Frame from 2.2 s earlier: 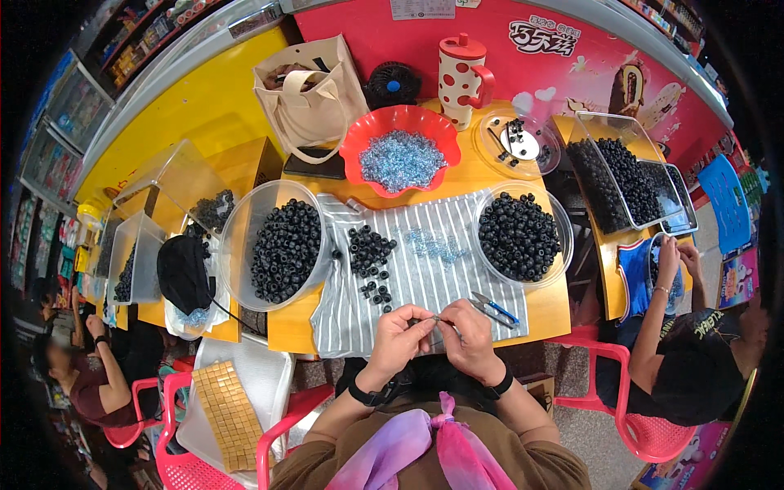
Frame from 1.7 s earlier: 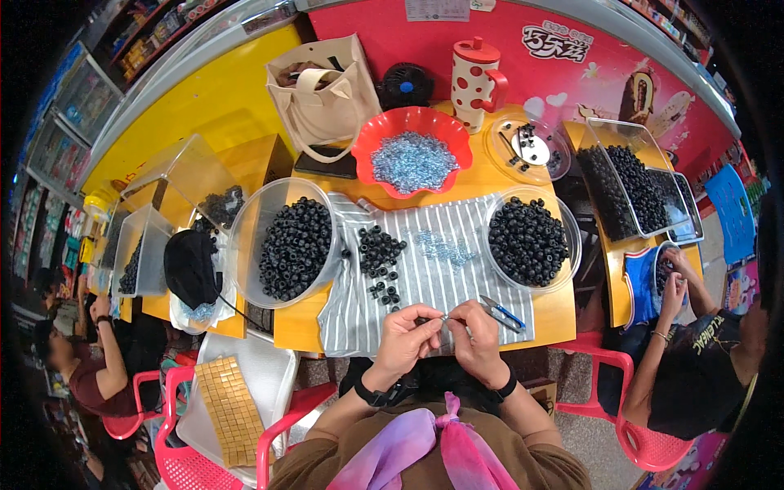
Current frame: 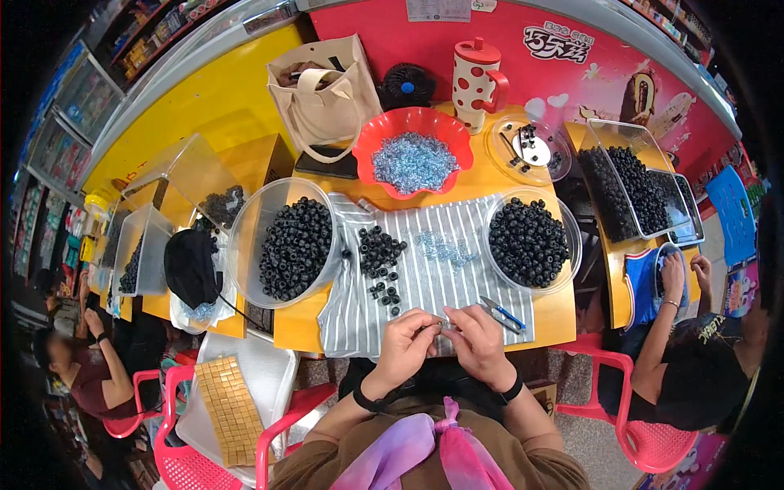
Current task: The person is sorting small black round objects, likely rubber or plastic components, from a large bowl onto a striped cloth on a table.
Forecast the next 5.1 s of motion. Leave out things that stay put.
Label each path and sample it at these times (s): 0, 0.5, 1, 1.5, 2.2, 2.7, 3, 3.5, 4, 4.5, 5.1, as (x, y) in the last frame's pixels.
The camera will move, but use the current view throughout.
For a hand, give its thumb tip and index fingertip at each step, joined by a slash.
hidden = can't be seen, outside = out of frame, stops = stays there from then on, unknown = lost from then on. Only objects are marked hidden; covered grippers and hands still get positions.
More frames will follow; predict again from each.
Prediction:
small translucent blue plastic piece: (443, 327) (442, 328) (444, 328) (442, 326) (441, 324) (455, 311) (436, 320) (435, 321) (435, 322) (436, 327) (439, 329)
left hand: (435, 327)/(442, 326) (433, 330)/(439, 328) (438, 322)/(443, 325) (436, 322)/(438, 330) (434, 322)/(437, 330) (424, 319)/(429, 302) (413, 320)/(418, 306) (428, 325)/(432, 321) (430, 328)/(435, 324) stops
right hand: (451, 329)/(451, 312) (451, 334)/(448, 325) (448, 334)/(447, 325) (449, 333)/(448, 324) (448, 329)/(450, 320) (460, 317)/(460, 311) (443, 325)/(442, 317) (443, 325)/(442, 319) (444, 327)/(444, 323) stops

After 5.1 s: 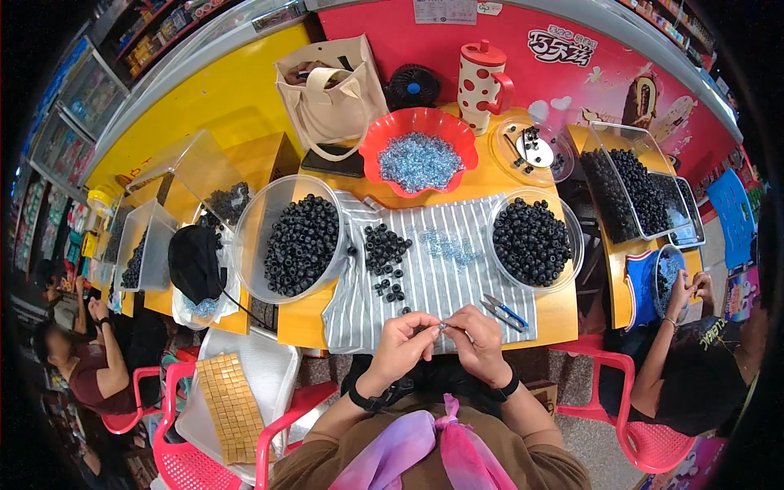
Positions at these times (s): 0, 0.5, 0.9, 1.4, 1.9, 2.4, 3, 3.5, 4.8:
small translucent blue plastic piece: (442, 326) (444, 328) (443, 325) (445, 322) (447, 316) (446, 318) (449, 308) (443, 317) (448, 326)
left hand: (436, 329)/(442, 325) (437, 324)/(441, 332) (437, 317)/(443, 332) (437, 311)/(439, 332) (439, 308)/(438, 328) (438, 310)/(440, 330) (441, 301)/(444, 319) (436, 313)/(440, 328) (442, 320)/(442, 340)
right hand: (449, 328)/(449, 324) (449, 331)/(451, 328) (450, 329)/(452, 325) (456, 331)/(451, 322) (455, 330)/(450, 320) (452, 325)/(453, 320) (458, 310)/(458, 308) (452, 317)/(450, 317) (456, 331)/(455, 330)

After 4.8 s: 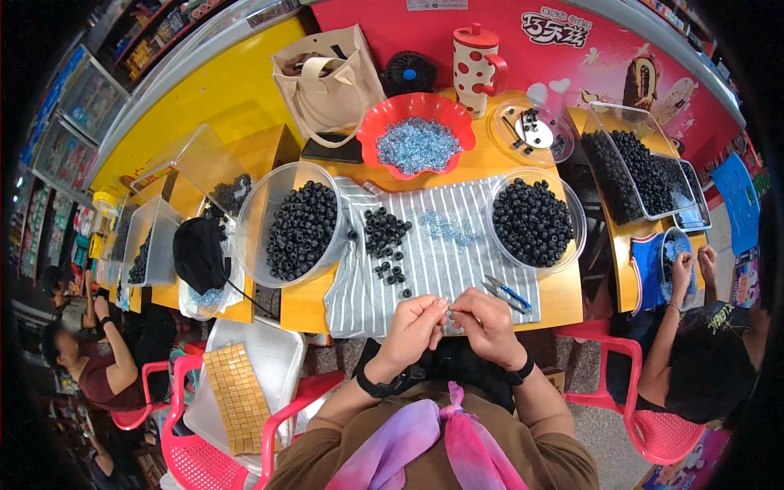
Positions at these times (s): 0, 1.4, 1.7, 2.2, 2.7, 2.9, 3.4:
small translucent blue plastic piece: (448, 307) (443, 292) (445, 289) (446, 298) (446, 305) stops
left hand: (443, 301)/(443, 322) (439, 294)/(443, 295) (442, 291)/(445, 293) (441, 297)/(446, 302) (438, 298)/(444, 312) (440, 297)/(445, 310) (442, 299)/(445, 316)
right hand: (457, 313)/(456, 311) (453, 301)/(449, 293) (454, 297)/(451, 291) (457, 307)/(452, 300) (455, 311)/(452, 302) (457, 312)/(455, 300) (458, 314)/(455, 296)

